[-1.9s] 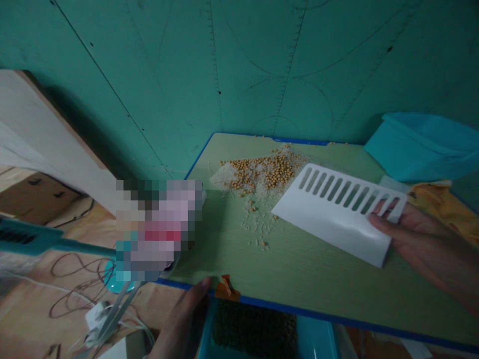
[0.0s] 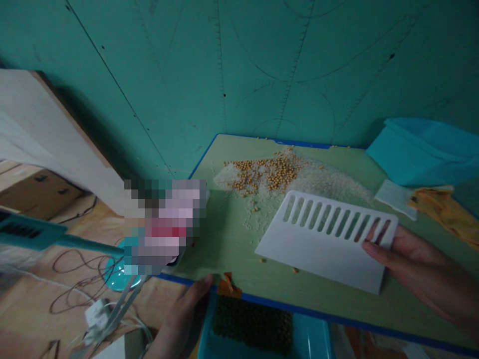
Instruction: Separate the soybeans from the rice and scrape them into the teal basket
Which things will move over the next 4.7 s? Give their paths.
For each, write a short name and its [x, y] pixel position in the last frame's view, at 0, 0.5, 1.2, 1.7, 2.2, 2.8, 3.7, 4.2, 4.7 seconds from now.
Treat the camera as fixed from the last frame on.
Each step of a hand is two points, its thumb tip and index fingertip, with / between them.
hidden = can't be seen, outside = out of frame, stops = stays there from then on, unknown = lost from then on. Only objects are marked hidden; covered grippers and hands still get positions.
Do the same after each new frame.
white slotted plastic scraper: [329, 240] [359, 254] [337, 257] [318, 259] [365, 203] [289, 187] [317, 253] [318, 259] [318, 265]
teal basket with beans: [266, 340] [269, 328] [271, 325] hidden hidden [267, 329] [265, 339] stops
pile of soybeans mixed with rice: [267, 175] [267, 175] [267, 175] [267, 175] [267, 175] [244, 171] [265, 176] stops
left hand: [211, 273]/[217, 258] [209, 271]/[213, 257] [215, 272]/[211, 266] unknown
right hand: [353, 237]/[350, 233] [385, 250]/[381, 246] unknown

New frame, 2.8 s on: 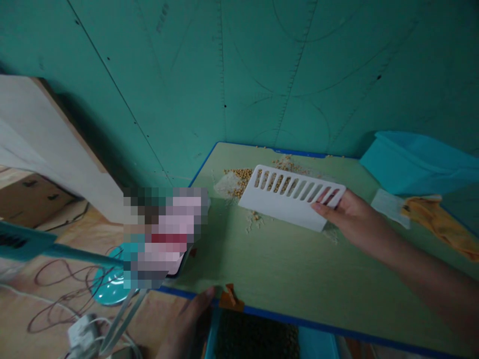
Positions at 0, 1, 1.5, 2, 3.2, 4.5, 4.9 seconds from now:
white slotted plastic scraper: [290, 196] [319, 264] [320, 270] [321, 276] [346, 202] [353, 222] [349, 244]
teal basket with beans: [271, 344] [269, 356] [272, 358] [272, 357] [275, 349] stops
pile of soybeans mixed with rice: [245, 179] [266, 186] [266, 186] [266, 186] [269, 185] [274, 185] [274, 185]
left hand: [216, 285]/[213, 260] [213, 283]/[224, 276] [212, 285]/[220, 269] [212, 286]/[224, 281] [216, 284]/[226, 285] [213, 281]/[222, 278] [212, 283]/[223, 280]
right hand: [306, 202]/[308, 192] [340, 260]/[348, 277] unknown

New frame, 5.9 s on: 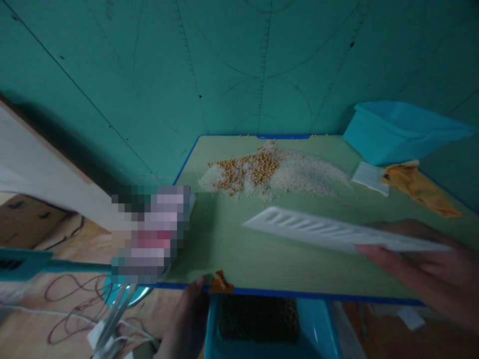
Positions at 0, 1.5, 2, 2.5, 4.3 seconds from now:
white slotted plastic scraper: [337, 234] [301, 212] [313, 214] [325, 215] [322, 233]
teal basket with beans: [270, 331] [270, 331] [271, 342] [269, 337] [273, 340]
left hand: [206, 272]/[225, 264] [206, 275]/[220, 270] [204, 278]/[220, 280] [207, 276]/[217, 273] [207, 276]/[220, 279]
right hand: [359, 247]/[358, 240] [328, 217]/[320, 221] unknown

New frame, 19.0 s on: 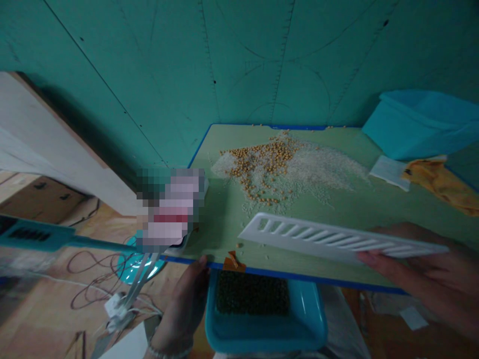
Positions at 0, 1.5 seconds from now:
white slotted plastic scraper: [333, 242] [329, 173]
pile of soybeans mixed with rice: [266, 165] [254, 165]
right hand: [351, 245]/[349, 253] [348, 183]/[348, 179]

